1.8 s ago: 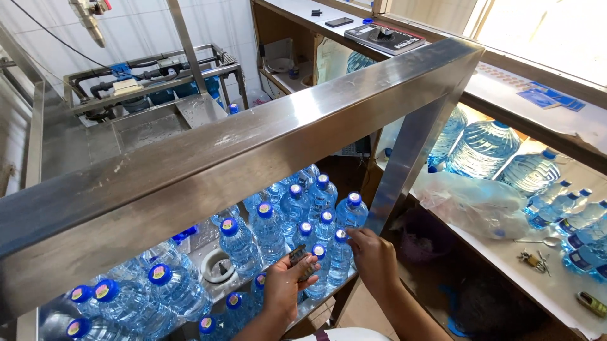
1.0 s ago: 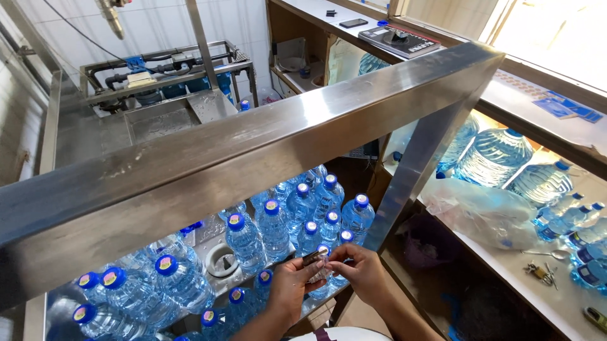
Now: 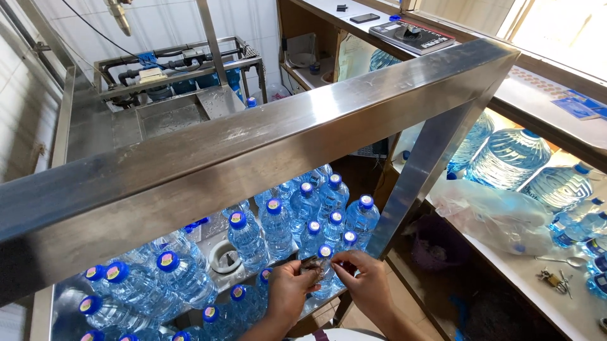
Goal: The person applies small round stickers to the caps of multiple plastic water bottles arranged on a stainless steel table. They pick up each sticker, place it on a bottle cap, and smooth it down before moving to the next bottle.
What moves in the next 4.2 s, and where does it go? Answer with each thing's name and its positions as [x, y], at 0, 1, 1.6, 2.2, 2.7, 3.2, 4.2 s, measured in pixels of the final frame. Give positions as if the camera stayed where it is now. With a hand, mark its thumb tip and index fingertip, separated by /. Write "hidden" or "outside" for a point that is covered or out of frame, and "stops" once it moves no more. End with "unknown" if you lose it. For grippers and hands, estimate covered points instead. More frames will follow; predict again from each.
bundle of clear plastic cap seals: [311, 266] [284, 256] [265, 300] [237, 311] [243, 300] [254, 302] [222, 304]
left hand: [322, 267]/[322, 268] [289, 256]/[292, 251] [279, 299]/[281, 295] [247, 309]/[252, 306] [249, 297]/[255, 295] [265, 298]/[266, 296] [233, 301]/[235, 297]
right hand: [333, 265]/[330, 261] [335, 271]/[316, 249] [281, 302]/[280, 290] [300, 295]/[301, 281] [301, 266]/[297, 247] [268, 303]/[274, 301] [269, 271]/[267, 267]

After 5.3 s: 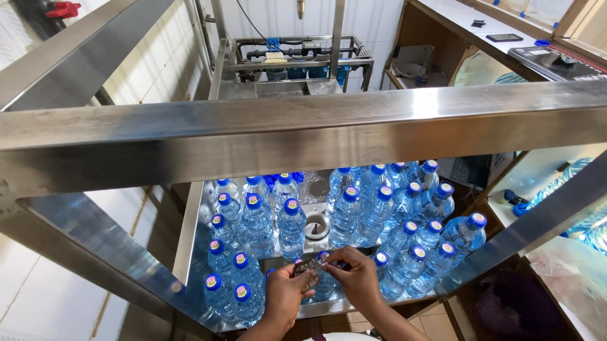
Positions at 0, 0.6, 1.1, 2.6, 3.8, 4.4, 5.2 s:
bundle of clear plastic cap seals: [305, 268] [298, 280] [302, 278] [297, 304] [278, 307] [253, 317] [232, 299]
left hand: [314, 269]/[314, 265] [305, 282]/[307, 279] [308, 278]/[309, 275] [305, 307]/[308, 304] [288, 309]/[287, 306] [265, 322]/[269, 320] [240, 292]/[244, 290]
right hand: [323, 268]/[326, 263] [324, 253]/[322, 246] [318, 275]/[319, 262] [301, 259]/[300, 253] [296, 301]/[285, 302] [290, 277]/[265, 261] [248, 290]/[245, 289]

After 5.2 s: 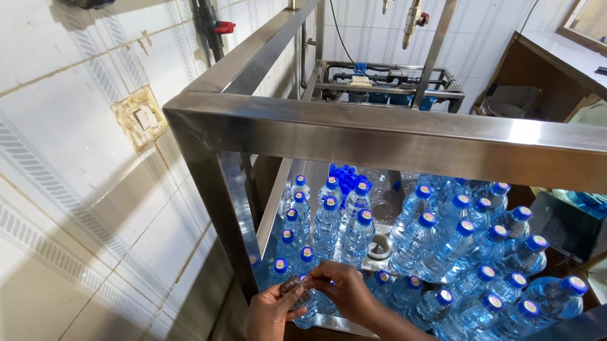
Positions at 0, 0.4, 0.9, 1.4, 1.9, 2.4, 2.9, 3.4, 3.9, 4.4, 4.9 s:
bundle of clear plastic cap seals: [291, 288] [287, 290] [268, 284] [282, 286] [275, 288] [263, 292] [265, 283] [288, 282] [291, 283] [281, 285] [282, 280]
left hand: [301, 283]/[302, 284] [296, 284]/[296, 283] [277, 279]/[279, 278] [291, 283]/[293, 279] [287, 284]/[285, 282] [272, 287]/[273, 288] [275, 279]/[275, 280] [298, 280]/[296, 278] [303, 285]/[302, 282] [291, 286]/[293, 279] [292, 291]/[287, 297]
right hand: [309, 284]/[306, 282] [311, 287]/[298, 282] [306, 283]/[290, 266] [292, 289]/[296, 284] [292, 300]/[286, 299] [279, 259]/[278, 252] [293, 279]/[277, 254] [307, 278]/[302, 274] [312, 281]/[309, 274] [316, 256]/[311, 248] [324, 262]/[296, 244]

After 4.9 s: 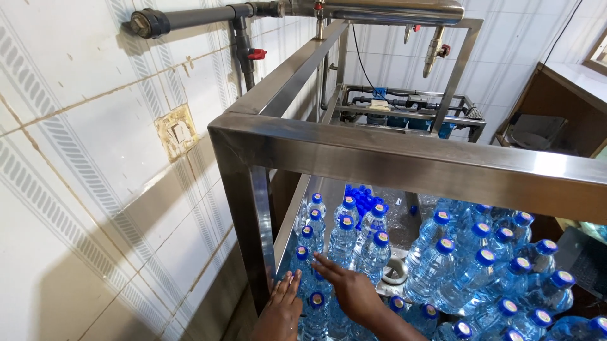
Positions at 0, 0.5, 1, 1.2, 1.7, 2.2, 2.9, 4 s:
bundle of clear plastic cap seals: [295, 296] [297, 291] [298, 285] [292, 284] [259, 277] [226, 269] [292, 224] hidden
left hand: [304, 310]/[299, 316] [302, 305]/[305, 303] [310, 284]/[311, 284] [304, 285]/[305, 281] [285, 290]/[282, 281] [227, 261]/[232, 259] [294, 233]/[295, 236] [275, 228]/[273, 230]
right hand: [338, 282]/[311, 261] [347, 299]/[310, 269] [312, 292]/[315, 285] [313, 285]/[315, 279] [316, 264]/[312, 256] [302, 246]/[300, 241] [298, 224]/[301, 220] [287, 221]/[283, 213]

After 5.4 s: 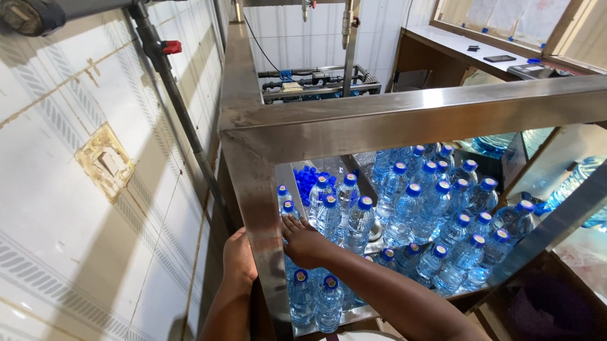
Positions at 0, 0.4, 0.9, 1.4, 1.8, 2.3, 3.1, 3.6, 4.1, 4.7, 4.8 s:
bundle of clear plastic cap seals: hidden hidden hidden hidden [236, 229] [236, 229] hidden hidden [233, 245] [226, 260] [227, 260]
left hand: [255, 228]/[259, 225] [258, 232]/[260, 232] [253, 233]/[256, 235] [247, 223]/[249, 224] [251, 222]/[250, 224] [247, 225]/[245, 221] [256, 232]/[260, 228] [256, 235]/[258, 226] [233, 239]/[235, 236] [228, 252]/[231, 249] [229, 252]/[233, 249]
right hand: [277, 244]/[274, 221] [280, 229]/[280, 225] [286, 220]/[280, 220] [286, 208]/[280, 203] [295, 206]/[294, 205] [280, 222]/[279, 196] [266, 221]/[267, 213] [276, 222]/[269, 218] [295, 191]/[292, 195] [292, 186]/[288, 187] [293, 183]/[290, 181]

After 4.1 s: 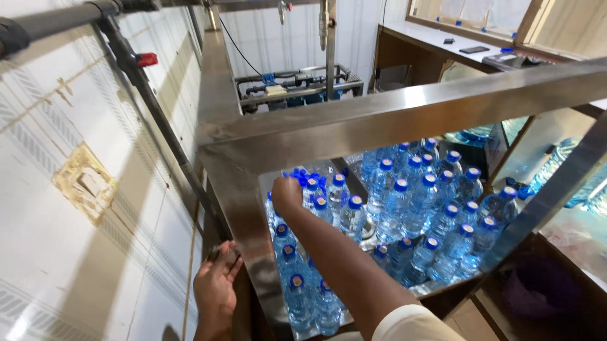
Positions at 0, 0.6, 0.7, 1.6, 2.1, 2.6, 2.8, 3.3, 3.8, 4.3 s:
bundle of clear plastic cap seals: [224, 254] [218, 269] [218, 269] [284, 254] [326, 245] [330, 224] [330, 229] [319, 228] [309, 226] [305, 221]
left hand: [223, 248]/[225, 244] [219, 261]/[222, 258] [220, 261]/[224, 258] [221, 302]/[209, 289] [344, 239]/[335, 229] [335, 229]/[333, 222] [337, 229]/[337, 224] [325, 227]/[324, 224] [316, 224]/[312, 223] [312, 219]/[308, 217]
right hand: [284, 193]/[281, 198] [280, 189]/[277, 190] [281, 186]/[278, 184] [271, 177]/[266, 174] [341, 243]/[349, 230] [349, 219]/[346, 216] [344, 223]/[342, 219] [340, 229]/[342, 225] [318, 196]/[314, 195] [327, 204]/[311, 190]

